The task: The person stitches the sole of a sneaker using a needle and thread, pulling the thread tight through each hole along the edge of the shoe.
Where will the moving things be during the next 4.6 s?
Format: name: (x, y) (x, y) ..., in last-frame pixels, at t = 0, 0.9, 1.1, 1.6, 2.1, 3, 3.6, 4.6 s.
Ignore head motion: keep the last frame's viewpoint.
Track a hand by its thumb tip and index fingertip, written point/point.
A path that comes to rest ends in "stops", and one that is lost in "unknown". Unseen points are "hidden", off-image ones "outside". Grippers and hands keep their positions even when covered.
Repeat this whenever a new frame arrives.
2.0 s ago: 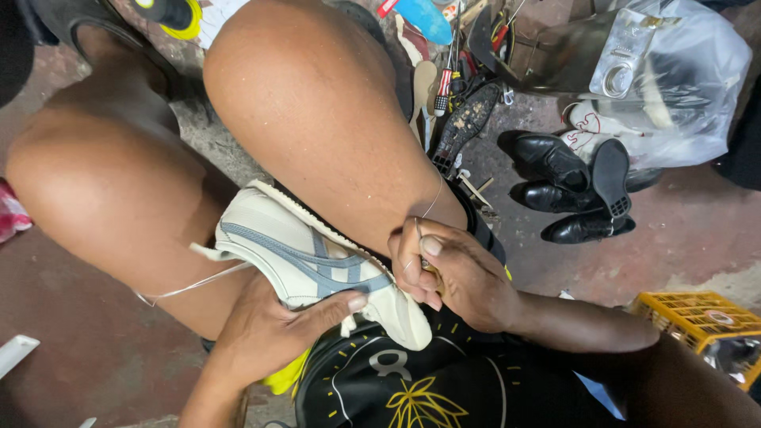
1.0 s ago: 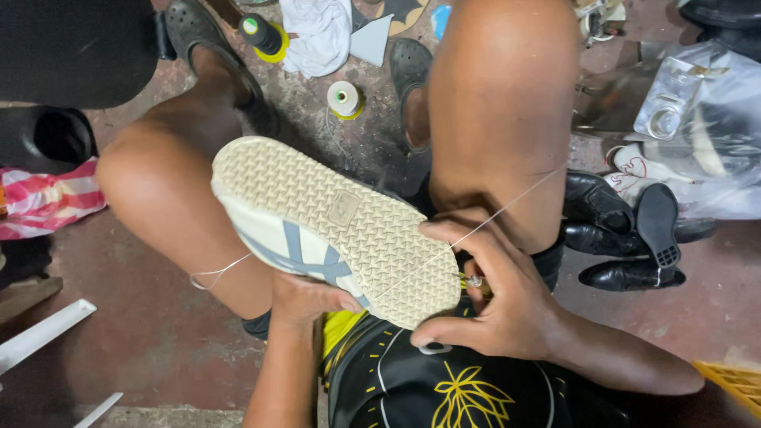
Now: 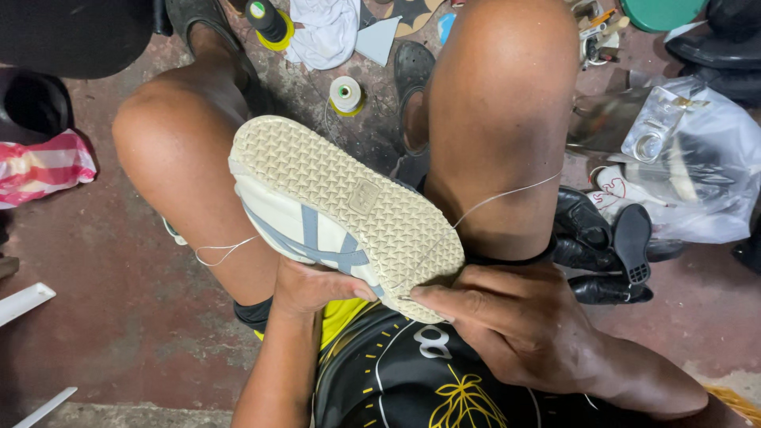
cream sneaker with blue-gray stripes: (339, 219) (335, 215) (338, 215) (346, 239) (347, 237) (354, 231) (357, 231) (369, 229)
brass-handled stitching awl: (410, 297) (417, 272) (425, 270) (433, 275) (429, 260) hidden hidden (490, 244)
left hand: (367, 296)/(346, 199) (376, 278)/(359, 227) (379, 279)/(369, 245) (403, 302)/(388, 271) (415, 294)/(395, 272) (415, 286)/(397, 262) (404, 291)/(394, 268) (245, 279)/(250, 268)
right hand: (458, 307)/(426, 289) (459, 301)/(426, 271) (465, 300)/(432, 270) (472, 302)/(442, 276) (474, 305)/(437, 267) (447, 292)/(434, 274) (464, 284)/(444, 270) (398, 323)/(386, 318)

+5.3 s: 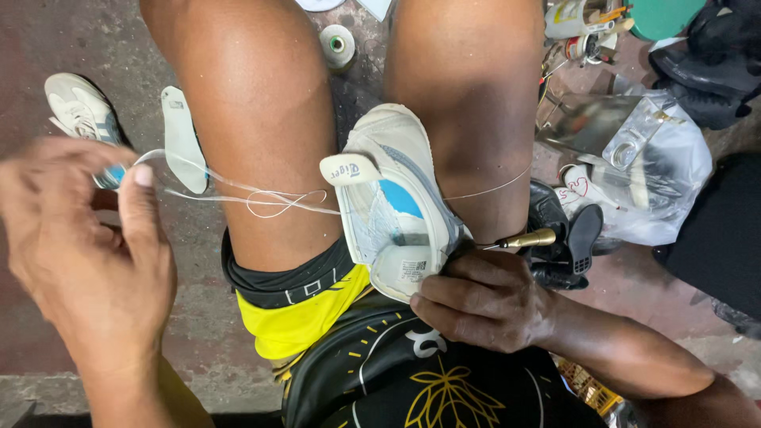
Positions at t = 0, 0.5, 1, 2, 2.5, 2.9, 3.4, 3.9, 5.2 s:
cream sneaker with blue-gray stripes: (398, 202) (375, 204) (352, 232) (318, 227) (310, 225) (314, 227) (333, 228) (373, 213) (329, 202)
brass-handled stitching awl: (521, 240) (521, 240) (521, 240) (446, 264) (438, 263) hidden hidden hidden (508, 279)
white stitching thread: (244, 197) (244, 196) (241, 200) (440, 172) (435, 172) (435, 169) (435, 187) (455, 265) (444, 302)
left hand: (154, 201)/(163, 197) (371, 265)/(358, 254) (346, 283)/(344, 276) (336, 277)/(335, 253) (336, 273)/(335, 251) (339, 272)/(339, 249) (348, 284)/(355, 261) (368, 270)/(356, 245) (445, 311)/(453, 224)
right hand: (426, 314)/(420, 303) (420, 321)/(419, 310) (390, 367)/(405, 353) (468, 276)/(452, 262) (454, 280)/(447, 260) (467, 291)/(450, 252) (458, 275)/(496, 262) (492, 279)/(531, 267) (472, 296)/(479, 292)

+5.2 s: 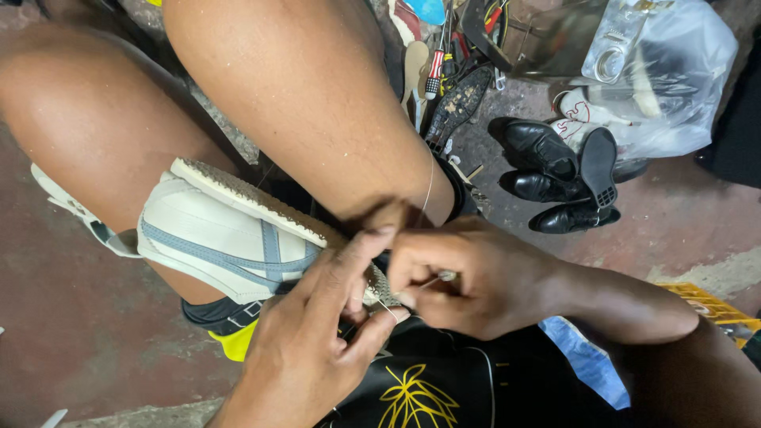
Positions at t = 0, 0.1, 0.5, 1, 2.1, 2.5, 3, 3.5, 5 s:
cream sneaker with blue-gray stripes: (244, 238) (246, 231) (255, 230) (256, 225) (270, 255) (312, 248) (318, 243) (317, 240) (269, 279)
brass-handled stitching awl: (440, 278) (422, 282) hidden hidden (424, 275) hidden hidden hidden (410, 280)
white stitching thread: (390, 309) (412, 216) (414, 216) (411, 204) (408, 267) (422, 259) (414, 257) (410, 259) (420, 226)
left hand: (395, 316)/(379, 228) (399, 316)/(373, 224) (404, 323)/(373, 212) (408, 311)/(367, 200) (284, 314)/(290, 291) (249, 298)/(213, 304) (262, 270)/(234, 255) (216, 301)/(227, 295) (286, 327)/(286, 299)
right hand: (413, 300)/(419, 295) (389, 303)/(404, 289) (473, 140)/(477, 136) (480, 255)/(456, 216) (377, 317)/(363, 252) (405, 297)/(384, 247) (415, 280)/(396, 231) (405, 289)/(381, 237) (388, 324)/(361, 243)

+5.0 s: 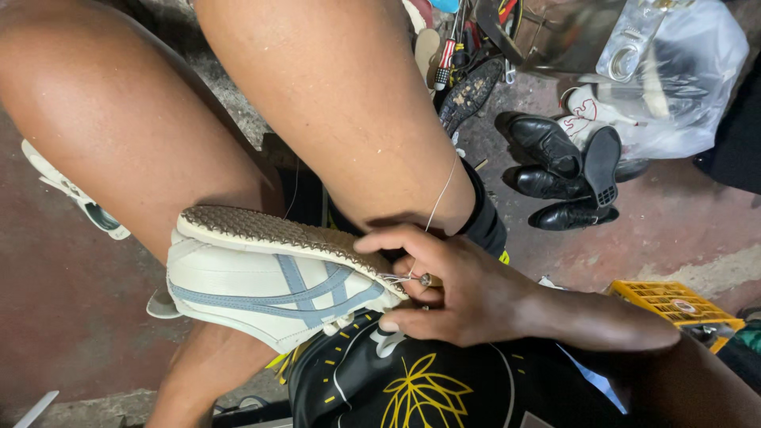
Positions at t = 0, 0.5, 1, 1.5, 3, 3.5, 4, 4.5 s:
cream sneaker with blue-gray stripes: (276, 279) (273, 285) (281, 287) (274, 302) (270, 284) (279, 270) (261, 272) (252, 266)
brass-handled stitching awl: (419, 279) (447, 262) (482, 241) (408, 235) (451, 181) (398, 267) (342, 356) (337, 348)
white stitching thread: (428, 226) (397, 279) (417, 264) (440, 193) (382, 253) (391, 201) stops
left hand: (292, 326)/(292, 298) (301, 330)/(294, 299) (292, 351)/(289, 327) (292, 350)/(296, 313) (301, 391)/(298, 280) (315, 389)/(306, 286) (324, 377)/(310, 288) (326, 370)/(314, 295)
right hand: (397, 324)/(368, 243) (398, 323)/(375, 240) (438, 256)/(450, 264) (401, 255)/(411, 276) (477, 209)/(452, 189) (429, 313)/(386, 308) (401, 348)/(349, 346) (398, 345)/(346, 334)

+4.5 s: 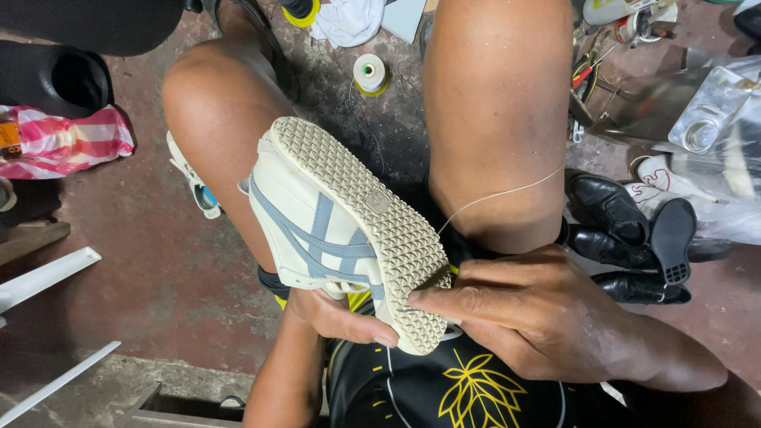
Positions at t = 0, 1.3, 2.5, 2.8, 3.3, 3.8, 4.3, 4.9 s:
cream sneaker with blue-gray stripes: (345, 232) (365, 228) (376, 226) (379, 226) (375, 224) (374, 223) (386, 207) (421, 219)
brass-handled stitching awl: (410, 308) (454, 277) (460, 276) (458, 276) (463, 274) (469, 271) (544, 241) (544, 241)
white stitching thread: (493, 195) (493, 195) (493, 195) (493, 195) (493, 195) (493, 195) (369, 257) (296, 254)
left hand: (387, 338)/(391, 267) (436, 305)/(425, 277) (439, 301)/(433, 278) (441, 292)/(430, 274) (443, 286)/(429, 267) (423, 311)/(411, 263) (341, 241)/(353, 258) (234, 225)/(218, 209)
right hand: (463, 319)/(422, 294) (509, 298)/(464, 278) (513, 314)/(474, 277) (504, 316)/(465, 273) (480, 301)/(464, 272) (504, 288)/(480, 262) (393, 319)/(368, 289) (450, 315)/(433, 297)

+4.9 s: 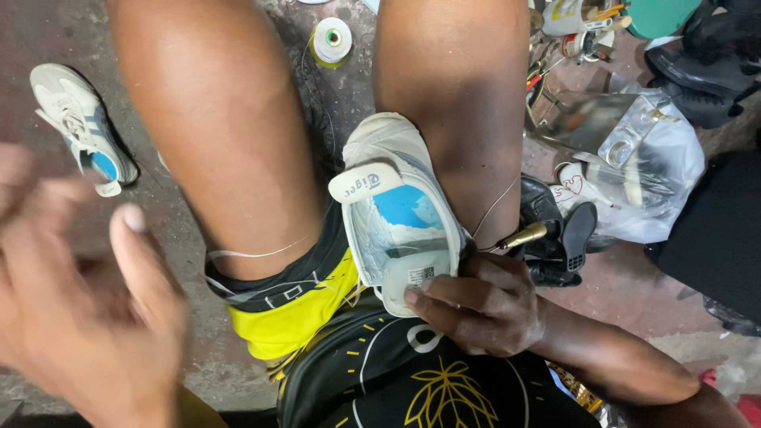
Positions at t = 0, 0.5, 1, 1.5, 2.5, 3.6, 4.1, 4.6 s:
cream sneaker with blue-gray stripes: (400, 212) (396, 209) (391, 207) (352, 229) (326, 234) (313, 226) (313, 226) (329, 226)
brass-handled stitching awl: (518, 238) (518, 238) (518, 238) (497, 251) (455, 279) (438, 272) (435, 268) (454, 268)
white stitching thread: (256, 253) (501, 209) (503, 205) (449, 188) (434, 216) stops
left hand: (167, 214)/(141, 190) (363, 277)/(375, 252) (375, 264)/(384, 267) (351, 273)/(369, 255) (325, 277)/(338, 246) (313, 272)/(337, 251) (317, 272)/(339, 249) (339, 269)/(351, 242)
right hand: (425, 315)/(413, 299) (432, 312)/(421, 298) (414, 324)/(415, 312) (441, 286)/(440, 257) (469, 293)/(452, 276) (456, 301)/(443, 267) (452, 294)/(437, 264) (463, 283)/(456, 268)

